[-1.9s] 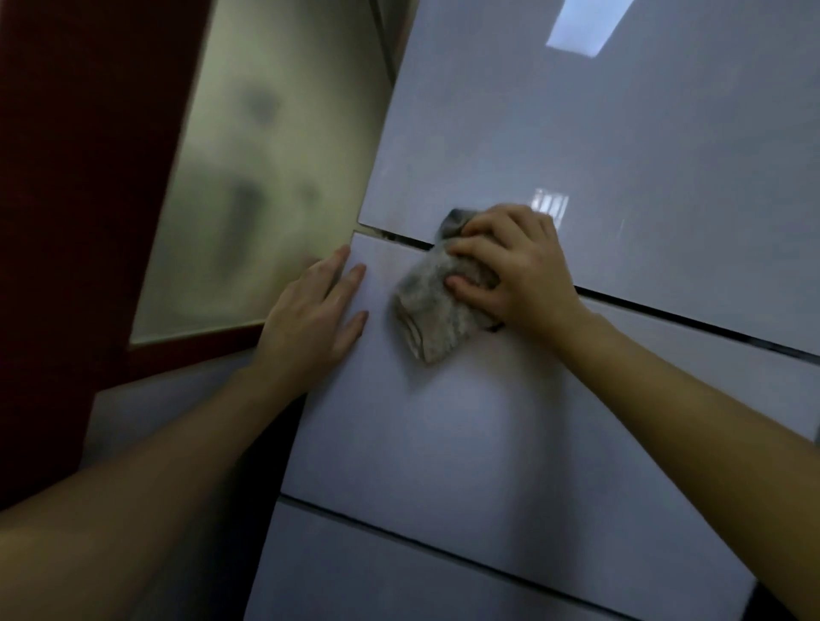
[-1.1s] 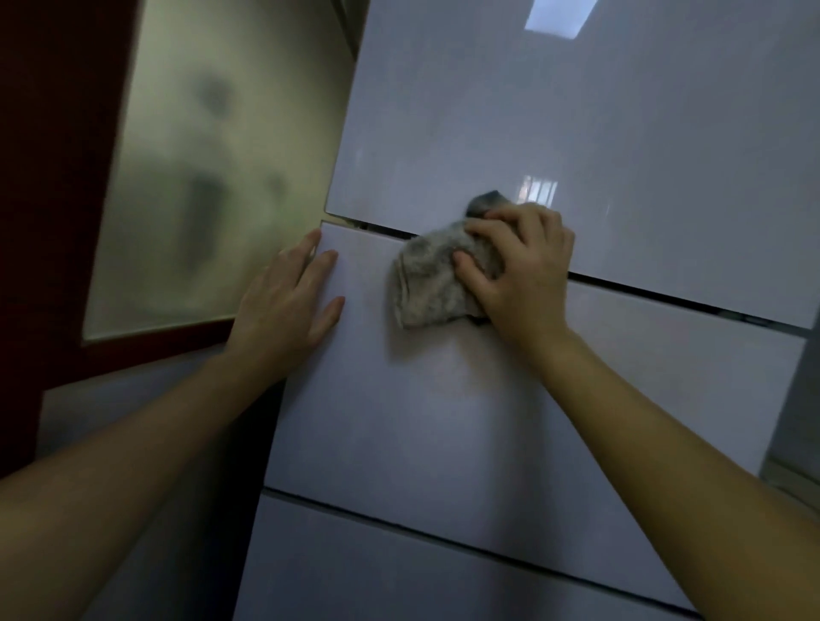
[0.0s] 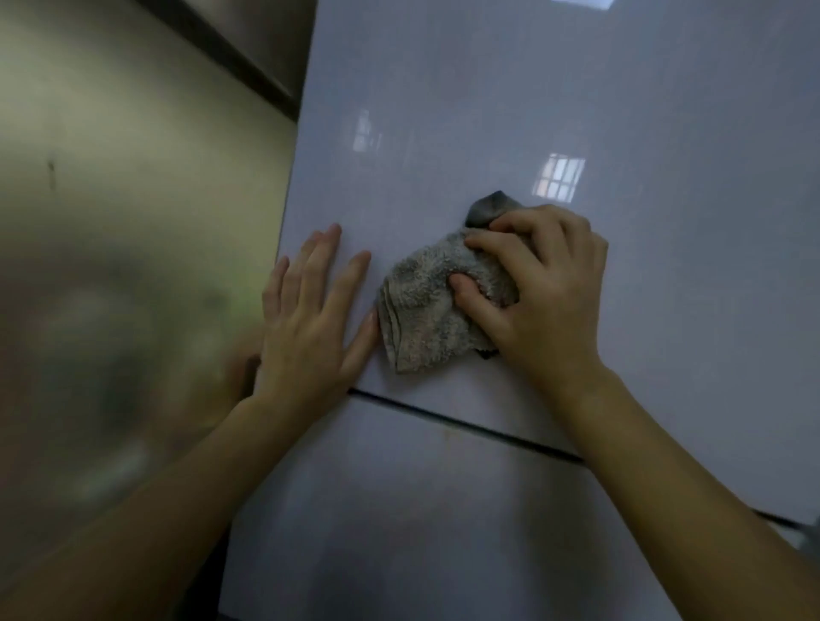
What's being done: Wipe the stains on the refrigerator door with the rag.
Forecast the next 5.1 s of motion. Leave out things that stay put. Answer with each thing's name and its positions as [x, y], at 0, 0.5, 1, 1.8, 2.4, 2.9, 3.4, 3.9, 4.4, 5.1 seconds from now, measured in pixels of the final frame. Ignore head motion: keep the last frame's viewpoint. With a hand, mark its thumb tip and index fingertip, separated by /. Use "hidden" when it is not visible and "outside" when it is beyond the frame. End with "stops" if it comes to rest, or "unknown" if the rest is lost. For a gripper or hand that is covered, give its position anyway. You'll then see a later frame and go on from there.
gray rag: [443, 289] outside outside outside outside outside outside outside outside [774, 109]
left hand: [370, 308]/[356, 254] outside outside outside outside outside outside outside outside outside
right hand: [459, 268]/[479, 239] outside outside outside outside outside outside outside outside [774, 110]/[792, 45]

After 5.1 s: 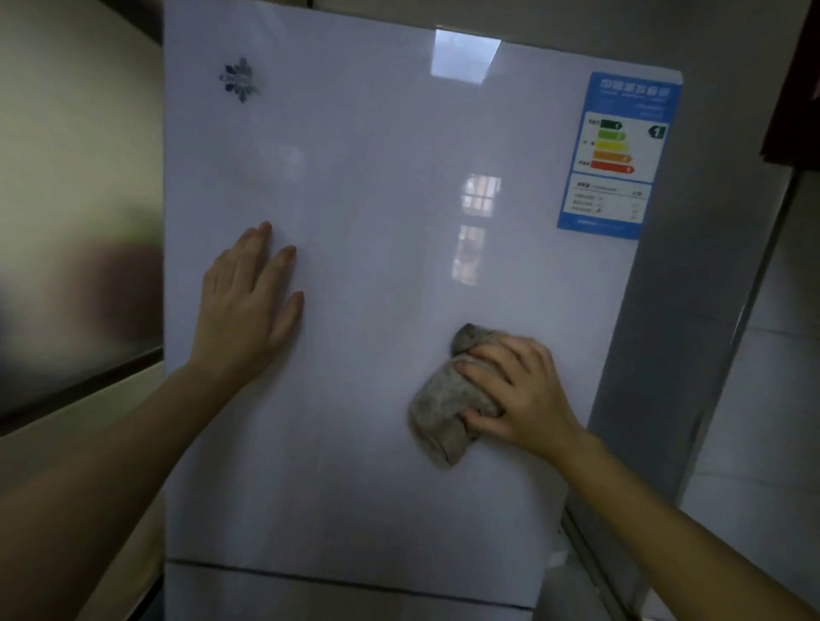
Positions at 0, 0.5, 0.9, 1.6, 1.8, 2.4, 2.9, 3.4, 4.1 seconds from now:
gray rag: [454, 397] [326, 331] [306, 278] [274, 358] [246, 354] [418, 397] [483, 483] [494, 460] [366, 367]
left hand: [293, 289]/[279, 248] [220, 306]/[207, 264] [221, 308]/[212, 264] [210, 307]/[206, 266] [211, 309]/[207, 268] [263, 367]/[255, 326] [299, 394]/[282, 348] [299, 397]/[277, 350] [236, 383]/[234, 344]
right hand: [456, 395]/[463, 353] [335, 337]/[344, 293] [317, 277]/[330, 238] [286, 356]/[297, 317] [254, 359]/[268, 324] [422, 399]/[441, 363] [492, 480]/[499, 443] [501, 466]/[520, 427] [370, 367]/[393, 332]

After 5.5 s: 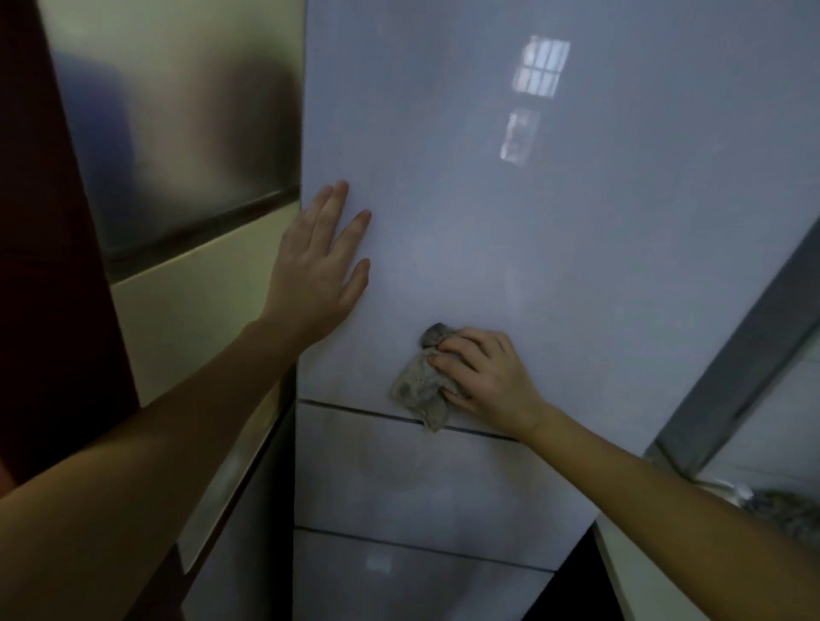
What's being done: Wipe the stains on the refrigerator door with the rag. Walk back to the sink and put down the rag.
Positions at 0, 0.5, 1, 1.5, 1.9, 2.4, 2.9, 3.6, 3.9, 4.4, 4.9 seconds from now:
gray rag: [427, 379] [479, 493] outside outside hidden hidden hidden hidden hidden hidden hidden
left hand: [364, 258]/[358, 212] [379, 423]/[372, 419] outside outside outside outside unknown
right hand: [437, 374]/[438, 350] [487, 488]/[494, 460] outside outside unknown

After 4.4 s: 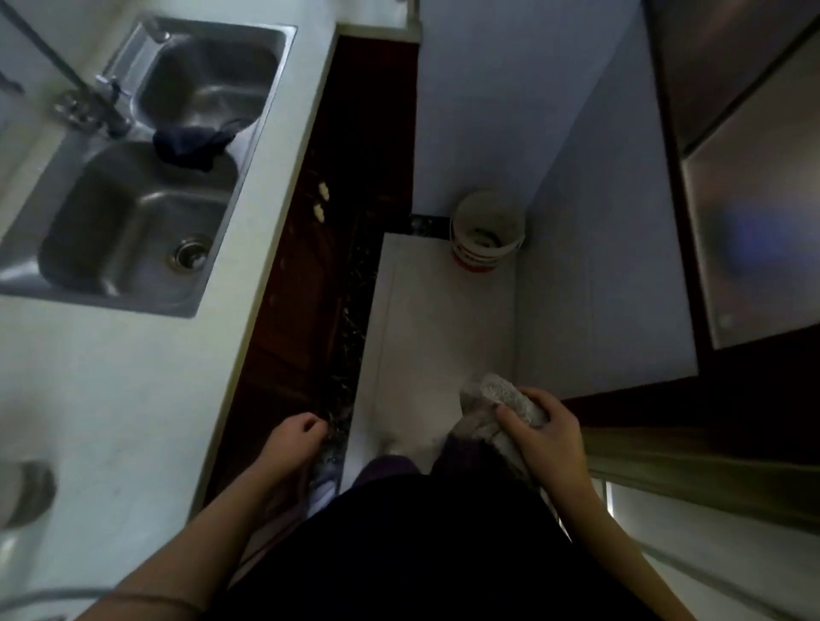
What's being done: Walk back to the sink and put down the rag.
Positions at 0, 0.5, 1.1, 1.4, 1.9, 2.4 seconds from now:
gray rag: [495, 412] [446, 222] [322, 128] [263, 133] [255, 146] [257, 151]
left hand: [323, 427]/[324, 441] [327, 322]/[336, 329] [285, 276]/[298, 280] [279, 270]/[295, 276] [303, 259]/[314, 258] [320, 265]/[331, 266]
right hand: [497, 409]/[508, 396] [446, 211]/[449, 204] [319, 120]/[316, 111] [259, 128]/[251, 122] [265, 137]/[246, 135] [271, 141]/[254, 138]

